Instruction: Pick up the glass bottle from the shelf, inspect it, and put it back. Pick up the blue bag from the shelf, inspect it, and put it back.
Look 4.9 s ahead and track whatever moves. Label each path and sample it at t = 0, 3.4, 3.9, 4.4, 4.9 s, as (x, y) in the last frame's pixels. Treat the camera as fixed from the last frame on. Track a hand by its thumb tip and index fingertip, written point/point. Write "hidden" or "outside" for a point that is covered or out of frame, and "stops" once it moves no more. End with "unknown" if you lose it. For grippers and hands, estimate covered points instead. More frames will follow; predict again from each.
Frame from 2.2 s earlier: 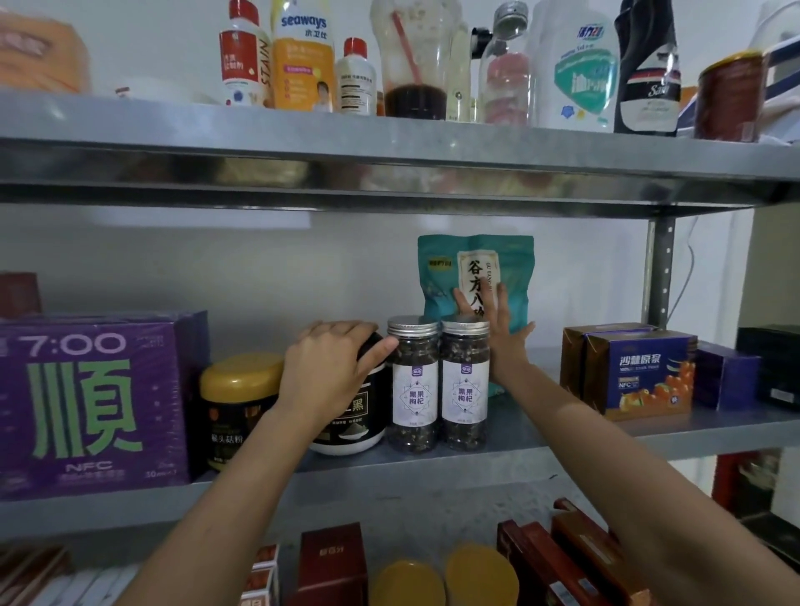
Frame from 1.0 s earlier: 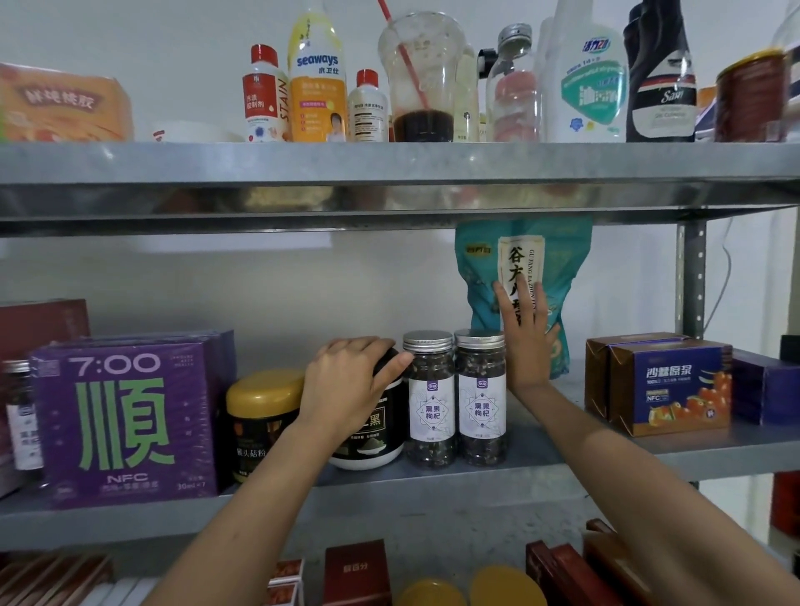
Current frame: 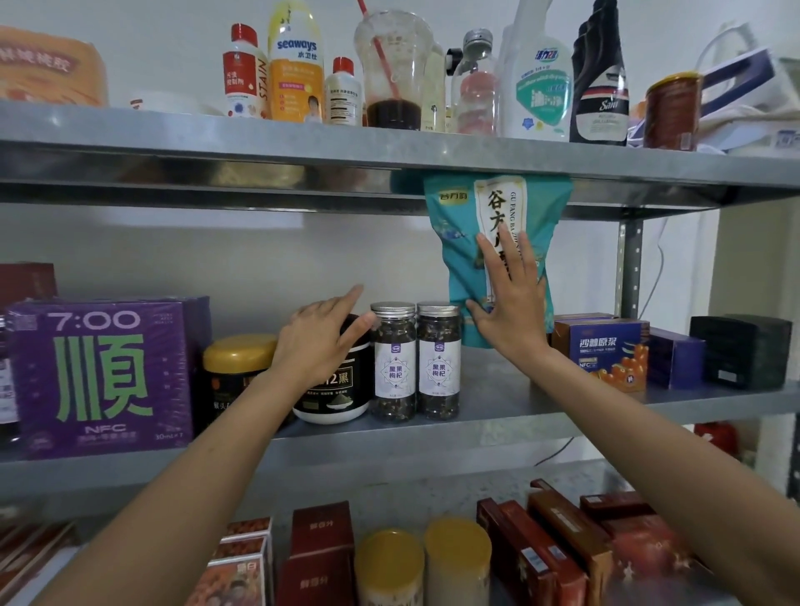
teal stand-up pouch: (498, 256) (606, 581) (656, 589) outside (791, 605)
left hand: (373, 315)/(360, 281) (564, 581)/(547, 590) outside outside outside/(656, 596)
right hand: (469, 301)/(485, 235) outside/(657, 563) outside outside/(733, 598) outside

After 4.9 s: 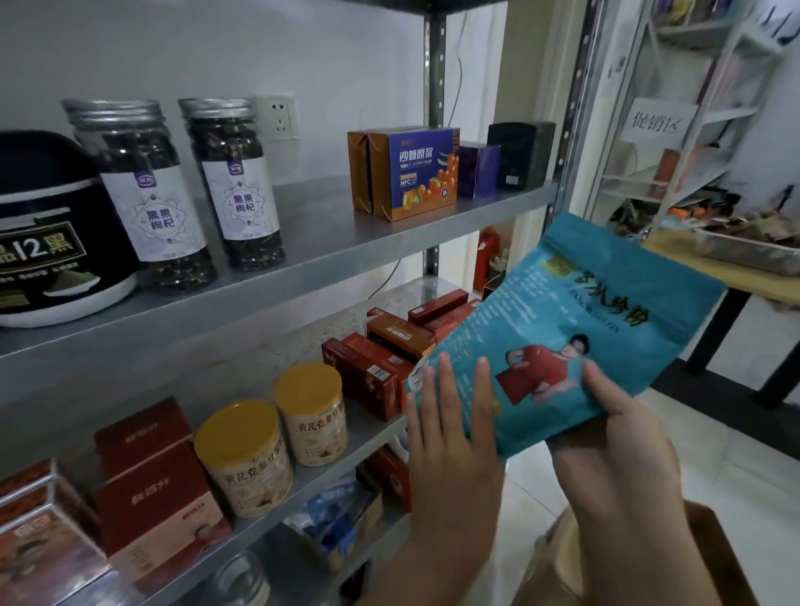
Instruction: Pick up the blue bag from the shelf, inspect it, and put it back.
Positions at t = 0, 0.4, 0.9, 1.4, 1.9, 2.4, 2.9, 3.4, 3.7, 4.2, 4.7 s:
teal stand-up pouch: (562, 335) (540, 315) (508, 279) outside outside (324, 43) (270, 127) (274, 131) (273, 149) (264, 139) (258, 126)
left hand: (526, 473)/(476, 364) (475, 425)/(464, 368) (453, 402)/(440, 342) (412, 186)/(371, 113) (260, 143)/(226, 92) (257, 147)/(220, 97) (249, 158)/(212, 105) (247, 159)/(212, 107) (245, 160)/(210, 105) (245, 152)/(207, 100) (276, 164)/(234, 73)
right hand: (577, 356)/(566, 342) (612, 338)/(601, 272) (602, 260)/(571, 220) (592, 161)/(561, 65) (424, 58)/outside (342, 96)/(334, 53) (303, 112)/(284, 71) (276, 177)/(241, 28) (273, 177)/(229, 44) (281, 171)/(237, 57) (384, 83)/(375, 54)

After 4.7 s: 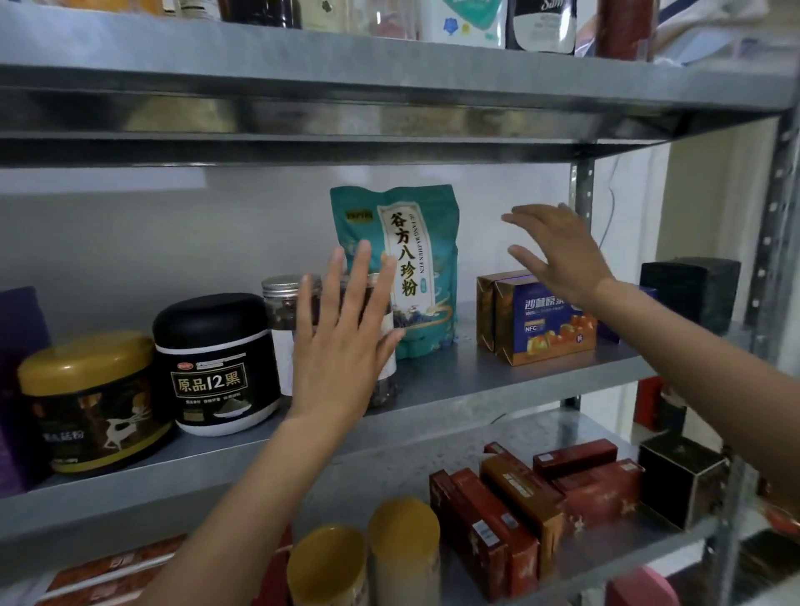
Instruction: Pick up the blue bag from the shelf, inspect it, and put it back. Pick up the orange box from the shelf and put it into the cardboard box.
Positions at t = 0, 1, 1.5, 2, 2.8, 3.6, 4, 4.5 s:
orange and blue juice box: (550, 320) (549, 317) (559, 318) (581, 361) (602, 516) (628, 516) (679, 536) (702, 542)
left hand: (398, 322)/(377, 256) (491, 392)/(440, 385) (497, 388)/(443, 385) (578, 362)/(545, 355) (588, 525)/(559, 498) (610, 516)/(635, 552) (652, 561)/outside (732, 514)/(677, 458)
right hand: (511, 244)/(507, 217) (579, 311)/(586, 274) (594, 312)/(599, 270) (633, 330)/(620, 293) (650, 504)/(596, 501) (688, 566)/(675, 472) (708, 505)/(686, 490) (743, 497)/(698, 488)

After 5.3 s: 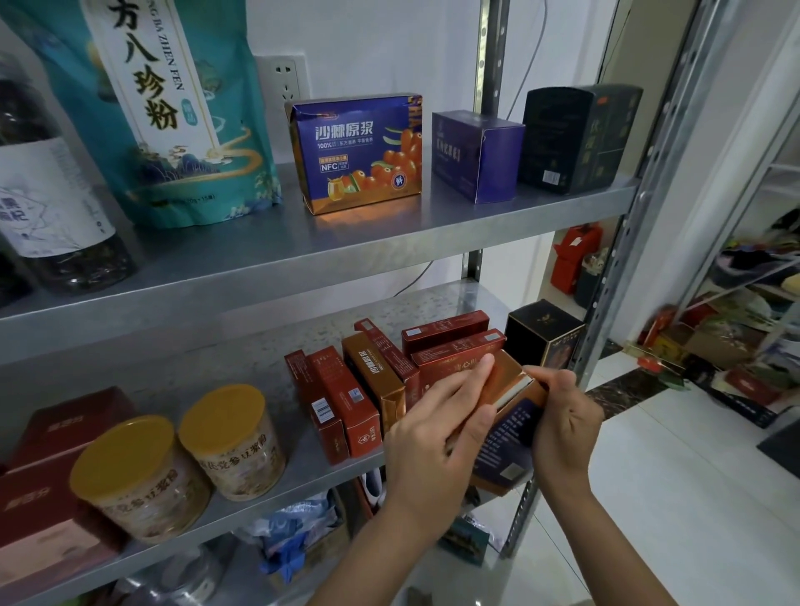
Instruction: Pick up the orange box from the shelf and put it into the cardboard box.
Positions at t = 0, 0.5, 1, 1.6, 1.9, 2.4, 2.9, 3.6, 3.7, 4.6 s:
orange and blue juice box: (502, 422) (515, 448) (528, 474) (554, 439) (592, 480) outside outside outside outside outside
left hand: (497, 400)/(491, 339) (511, 417)/(502, 344) (526, 436)/(511, 378) (551, 411)/(541, 362) (575, 408)/(581, 395) (697, 601)/(701, 592) outside outside/(643, 569) stops
right hand: (575, 368)/(521, 364) (542, 364)/(514, 403) (512, 417)/(528, 389) (600, 427)/(567, 456) (644, 498)/(606, 513) outside outside outside outside outside

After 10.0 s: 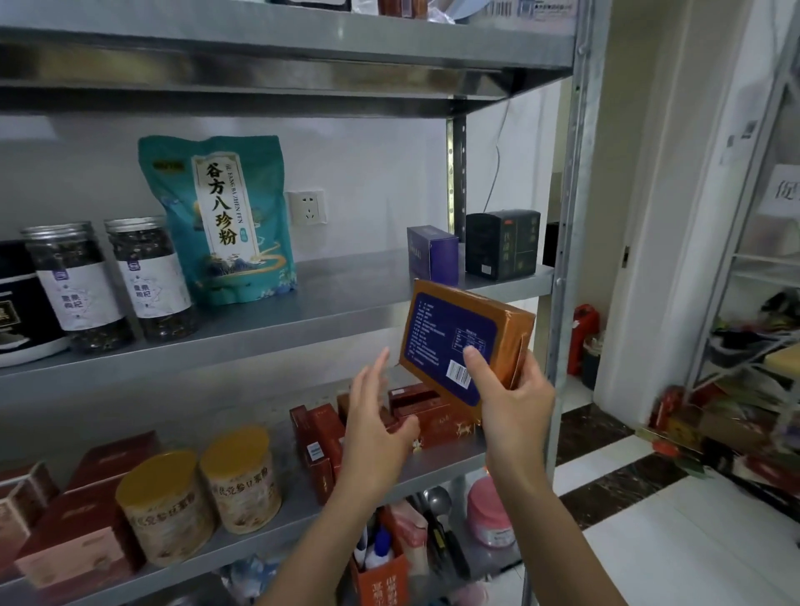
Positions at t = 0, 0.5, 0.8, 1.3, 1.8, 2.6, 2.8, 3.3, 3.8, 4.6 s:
orange and blue juice box: (465, 346) (423, 339) (428, 358) (529, 387) (542, 443) (558, 482) (571, 480) (567, 471) (566, 480) (568, 492)
left hand: (421, 409)/(391, 341) (457, 388)/(427, 354) (418, 372)/(413, 362) (455, 393)/(494, 442) (561, 467)/(526, 392) (492, 409)/(486, 454) (514, 424)/(511, 476) (538, 462)/(527, 409) (523, 459)/(522, 409) (539, 467)/(530, 422)
right hand: (470, 343)/(487, 339) (433, 359)/(444, 324) (519, 342)/(521, 318) (626, 315)/(525, 343) (633, 368)/(546, 392) (618, 434)/(598, 473) (643, 421)/(596, 450) (638, 411)/(576, 441) (639, 424)/(577, 450) (649, 433)/(590, 458)

